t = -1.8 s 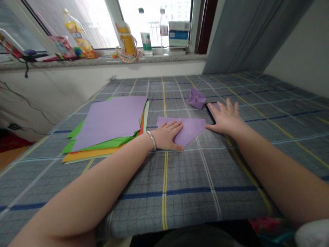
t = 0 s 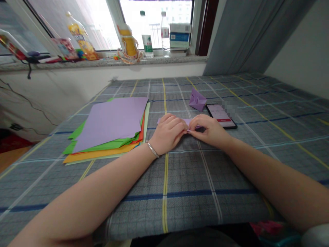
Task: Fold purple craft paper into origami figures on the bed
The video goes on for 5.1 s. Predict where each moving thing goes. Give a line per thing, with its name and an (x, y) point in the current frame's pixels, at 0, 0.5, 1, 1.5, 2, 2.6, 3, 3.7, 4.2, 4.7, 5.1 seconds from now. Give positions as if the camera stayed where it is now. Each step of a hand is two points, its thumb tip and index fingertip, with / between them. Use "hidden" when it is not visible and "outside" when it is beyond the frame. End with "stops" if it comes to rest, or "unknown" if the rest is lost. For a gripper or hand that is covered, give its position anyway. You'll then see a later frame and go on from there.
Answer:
purple paper folded into a hat shape: (186, 124) (187, 123) (183, 123) (178, 118) (175, 106) (189, 115) (195, 115) (190, 117) (188, 118) stops
left hand: (188, 130)/(185, 132) (183, 125)/(183, 127) (175, 117)/(174, 120) (166, 108)/(164, 111) (154, 100)/(152, 103) (188, 126)/(185, 127) (185, 131)/(185, 129) (187, 132)/(181, 132) (187, 130)/(184, 130) (182, 126)/(184, 128) (176, 121)/(177, 123)
right hand: (190, 131)/(192, 133) (195, 127)/(197, 128) (200, 124)/(202, 124) (204, 121)/(206, 122) (209, 112)/(211, 108) (194, 121)/(190, 119) (195, 120)/(188, 120) (191, 126)/(186, 127) (188, 129)/(183, 130) (189, 128)/(189, 131) (196, 124)/(197, 126)

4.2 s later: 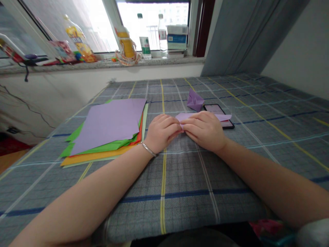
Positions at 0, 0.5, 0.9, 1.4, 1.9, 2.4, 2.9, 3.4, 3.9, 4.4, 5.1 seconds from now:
purple paper folded into a hat shape: (185, 119) (184, 120) (183, 119) (182, 112) (182, 119) (184, 117) (182, 133) (182, 135) (183, 136) (184, 134) (185, 134)
left hand: (184, 130)/(181, 131) (180, 127)/(181, 129) (173, 122)/(174, 124) (160, 111)/(160, 112) (171, 118)/(170, 117) (168, 116)/(169, 116) (166, 124)/(168, 124) (172, 129)/(176, 124) (178, 140)/(183, 129) (179, 138)/(185, 126) (183, 144)/(186, 137)
right hand: (185, 130)/(181, 131) (187, 129)/(187, 131) (193, 124)/(195, 126) (199, 119)/(202, 121) (195, 122)/(195, 118) (198, 114)/(196, 116) (195, 125)/(191, 122) (192, 130)/(188, 125) (188, 147)/(181, 133) (193, 145)/(191, 137) (193, 143)/(192, 144)

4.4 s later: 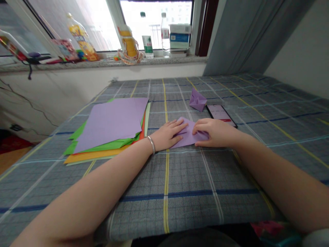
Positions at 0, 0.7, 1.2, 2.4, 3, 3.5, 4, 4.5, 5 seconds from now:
left hand: (182, 137)/(188, 126) (186, 143)/(189, 136) (187, 147)/(189, 138) (184, 137)/(177, 137) (180, 132)/(175, 130) (178, 131)/(176, 128) (182, 131)/(185, 127) (187, 133)/(188, 124) (189, 133)/(188, 124)
right hand: (196, 144)/(194, 136) (196, 143)/(194, 144) (195, 142)/(195, 144) (194, 136)/(197, 134) (193, 130)/(197, 129) (193, 130)/(196, 129) (193, 130)/(196, 128) (203, 129)/(200, 123) (211, 127)/(204, 122)

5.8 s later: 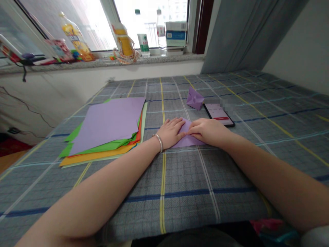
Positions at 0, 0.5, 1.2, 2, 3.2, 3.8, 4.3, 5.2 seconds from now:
purple paper folded into a hat shape: (186, 135) (185, 134) (184, 134) (184, 134) (187, 136) (189, 138) (185, 111) (186, 107)
left hand: (187, 132)/(185, 122) (186, 134)/(185, 121) (170, 136)/(174, 123) (158, 137)/(170, 125) (175, 130)/(176, 125) (183, 132)/(182, 130) (188, 139)/(190, 120) (164, 113)/(166, 109)

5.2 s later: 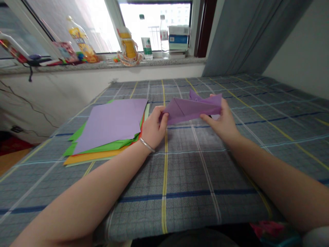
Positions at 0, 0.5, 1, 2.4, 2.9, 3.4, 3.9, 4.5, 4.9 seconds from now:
purple paper folded into a hat shape: (188, 110) (182, 122) (185, 133) (186, 133) (185, 128) stops
left hand: (167, 114)/(169, 111) (168, 118)/(167, 108) (169, 127)/(174, 121) (185, 149)/(187, 136) (181, 137)/(178, 137) (177, 130)/(174, 129) (176, 129)/(173, 129) (178, 129)/(180, 127) (182, 136)/(189, 128)
right hand: (200, 114)/(211, 95) (200, 117)/(197, 114) (200, 125)/(199, 123) (191, 150)/(185, 135) (193, 136)/(195, 138) (190, 129)/(193, 129) (190, 129)/(192, 127) (190, 129)/(193, 127) (195, 127)/(193, 125)

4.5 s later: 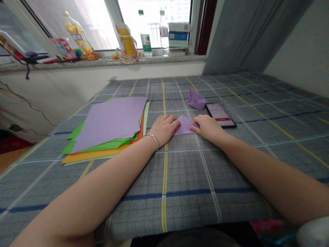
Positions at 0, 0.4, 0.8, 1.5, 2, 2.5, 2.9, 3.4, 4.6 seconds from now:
left hand: (177, 127)/(180, 125) (182, 135)/(188, 126) (182, 134)/(189, 126) (183, 135)/(189, 121) (183, 133)/(188, 120) (183, 132)/(184, 121) (180, 128)/(179, 126) (178, 128)/(177, 121) (184, 132)/(186, 123)
right hand: (190, 127)/(193, 125) (195, 125)/(193, 124) (208, 120)/(202, 121) (203, 129)/(199, 121) (215, 131)/(207, 129) (201, 125)/(198, 122) (192, 128)/(194, 127) (192, 128)/(194, 126) (195, 132)/(190, 132)

